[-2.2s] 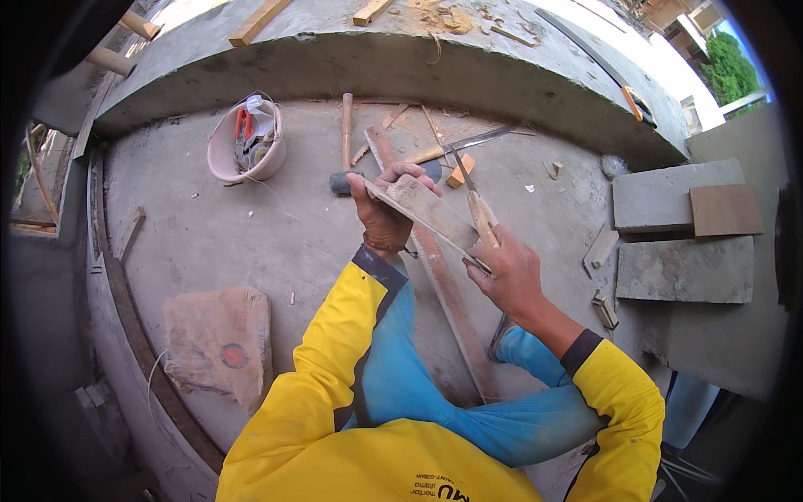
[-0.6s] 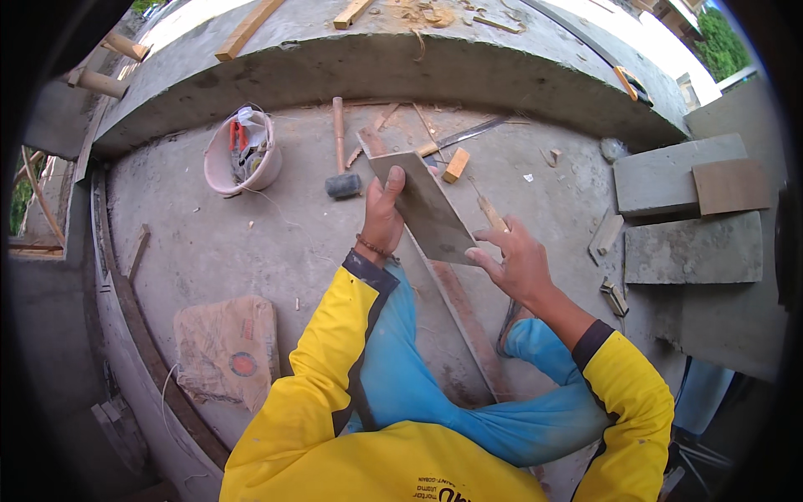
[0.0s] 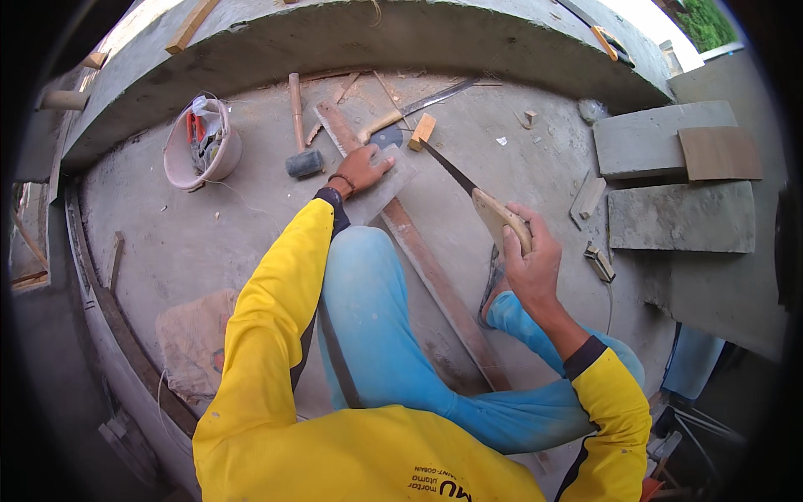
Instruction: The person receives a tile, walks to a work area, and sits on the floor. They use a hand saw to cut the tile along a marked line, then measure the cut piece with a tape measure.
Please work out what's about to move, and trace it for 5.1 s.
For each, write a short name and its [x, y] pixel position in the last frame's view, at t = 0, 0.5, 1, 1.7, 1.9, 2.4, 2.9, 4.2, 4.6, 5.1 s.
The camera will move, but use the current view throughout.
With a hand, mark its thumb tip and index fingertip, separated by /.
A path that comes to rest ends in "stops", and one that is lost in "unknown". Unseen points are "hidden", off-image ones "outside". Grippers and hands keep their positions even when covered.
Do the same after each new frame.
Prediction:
rectangular translucent tile with wooden handle: [371, 187] [366, 204] [366, 203] [369, 209] [367, 204] [367, 207] stops
narrow hand saw with wooden handle: [478, 195] [430, 216] [425, 216] [424, 211] [427, 216] [427, 217] [430, 217] [422, 198] stops
left hand: [390, 157]/[375, 158] [403, 182]/[395, 183] [401, 176]/[392, 178] [405, 177]/[396, 183] stops
right hand: [511, 233]/[512, 211] [441, 257]/[450, 237] [431, 247]/[440, 229] [430, 247]/[434, 223] [434, 248]/[436, 225] [432, 243]/[433, 220] [437, 245]/[437, 225] [431, 222]/[429, 205] stops

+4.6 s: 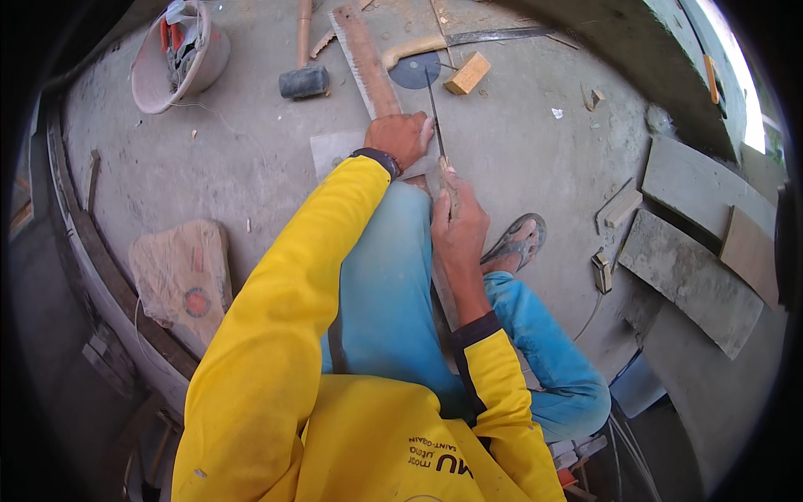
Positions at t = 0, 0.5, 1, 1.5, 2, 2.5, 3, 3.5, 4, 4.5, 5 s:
narrow hand saw with wooden handle: [444, 159] [444, 156] [447, 169] [449, 190] [453, 207] [454, 196] [451, 185] [446, 157] [442, 159] [446, 188] [450, 209]
right hand: [445, 197]/[451, 172] [445, 191]/[450, 167] [452, 208]/[455, 185] [452, 226]/[457, 204] [457, 242]/[460, 220] [459, 238]/[462, 212] [454, 222]/[458, 200] [450, 194]/[454, 171] [447, 194]/[449, 171] [451, 223]/[454, 200] [455, 242]/[458, 219]

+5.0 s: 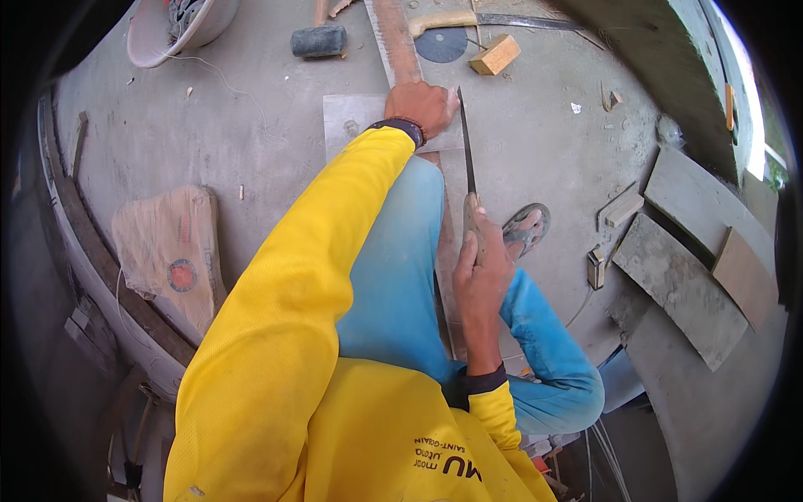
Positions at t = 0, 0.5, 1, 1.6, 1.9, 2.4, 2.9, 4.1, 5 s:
narrow hand saw with wooden handle: [472, 193] [475, 202] [474, 184] [467, 142] [472, 184] [476, 187] [475, 190] [469, 194] [488, 199]
right hand: [473, 227]/[479, 205] [473, 241]/[478, 217] [473, 218]/[478, 196] [466, 176]/[474, 151] [469, 221]/[477, 198] [474, 225]/[479, 203] [476, 229]/[482, 206] [469, 234]/[475, 212] [486, 235]/[497, 214]

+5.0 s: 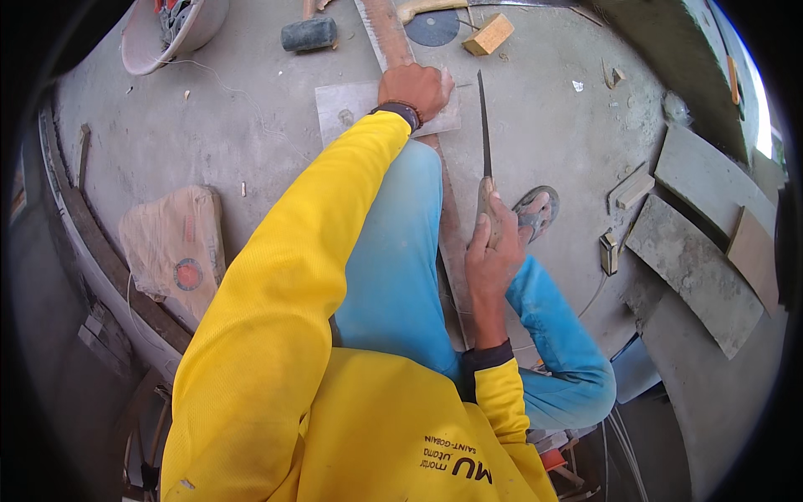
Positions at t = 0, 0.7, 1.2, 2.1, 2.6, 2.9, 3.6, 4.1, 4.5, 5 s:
rectangular translucent tile with wooden handle: [385, 110] [434, 85] [455, 134] [460, 157] [483, 139] [474, 145] [454, 147] [432, 111] [443, 111] [450, 126]
narrow hand saw with wooden handle: [488, 178] [516, 188] [489, 188] [488, 223] [488, 242] [485, 242] [524, 154] [527, 187] [512, 171] [473, 227]
left hand: [445, 72]/[423, 85] [442, 15]/[429, 24] [482, 85]/[445, 43] [423, 47]/[422, 52] [410, 33]/[420, 54] [425, 42]/[430, 59] [451, 58]/[459, 58] [360, 16]/[445, 14] [378, 23]/[432, 21] [415, 40]/[419, 26]
right hand: [489, 216]/[498, 194] [483, 212]/[492, 188] [448, 206]/[474, 193] [485, 215]/[493, 203] [511, 208]/[497, 197] [499, 205]/[489, 196] [437, 217]/[459, 212] [472, 208]/[492, 192] [487, 204]/[490, 196] [507, 202]/[491, 198]

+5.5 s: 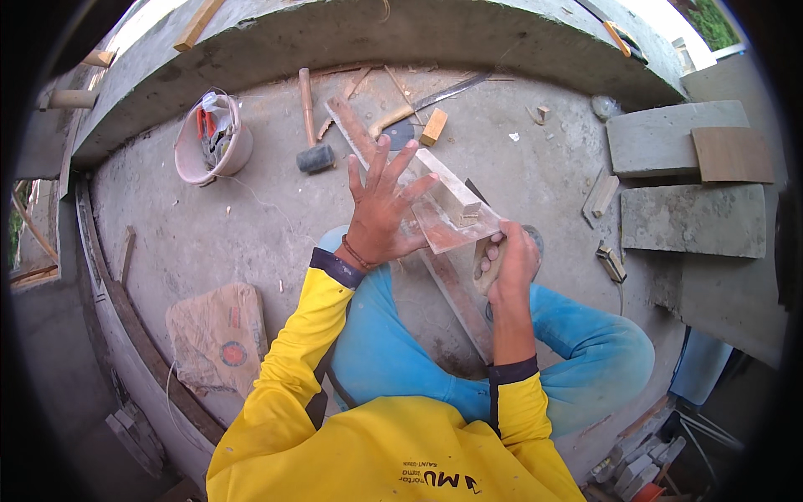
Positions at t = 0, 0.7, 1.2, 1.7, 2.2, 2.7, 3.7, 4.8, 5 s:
rectangular translucent tile with wooden handle: [442, 201] [397, 200] [403, 196] stops
narrow hand saw with wooden handle: [484, 241] [452, 210] [440, 214] [432, 212] [432, 216] [431, 216] [426, 194] [420, 178] [427, 193]
left hand: [442, 230]/[439, 180] [377, 170]/[370, 169] [391, 159]/[385, 149] [398, 154]/[390, 158] [399, 156]/[392, 161] stops
right hand: [504, 219]/[497, 233] [466, 253]/[477, 226] [452, 255]/[459, 231] [441, 247]/[447, 222] [441, 247]/[445, 226] [440, 244]/[444, 225] [436, 219]/[438, 203] [431, 203]/[431, 186] [438, 217]/[438, 199]

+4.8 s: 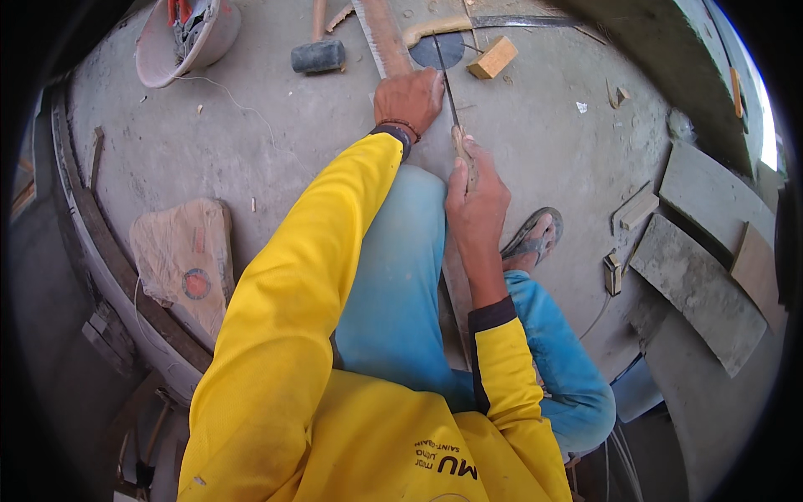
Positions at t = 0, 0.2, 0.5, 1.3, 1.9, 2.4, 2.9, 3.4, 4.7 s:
narrow hand saw with wooden handle: [457, 128] [461, 156] [459, 133] [459, 154] [462, 143] [460, 136] [460, 153] [461, 179] [460, 171]
right hand: [460, 167]/[467, 142] [466, 194]/[473, 169] [461, 171]/[469, 148] [463, 192]/[469, 170] [465, 181]/[473, 154] [463, 172]/[472, 146] [465, 193]/[471, 169] [466, 218]/[472, 194] [463, 208]/[467, 187]

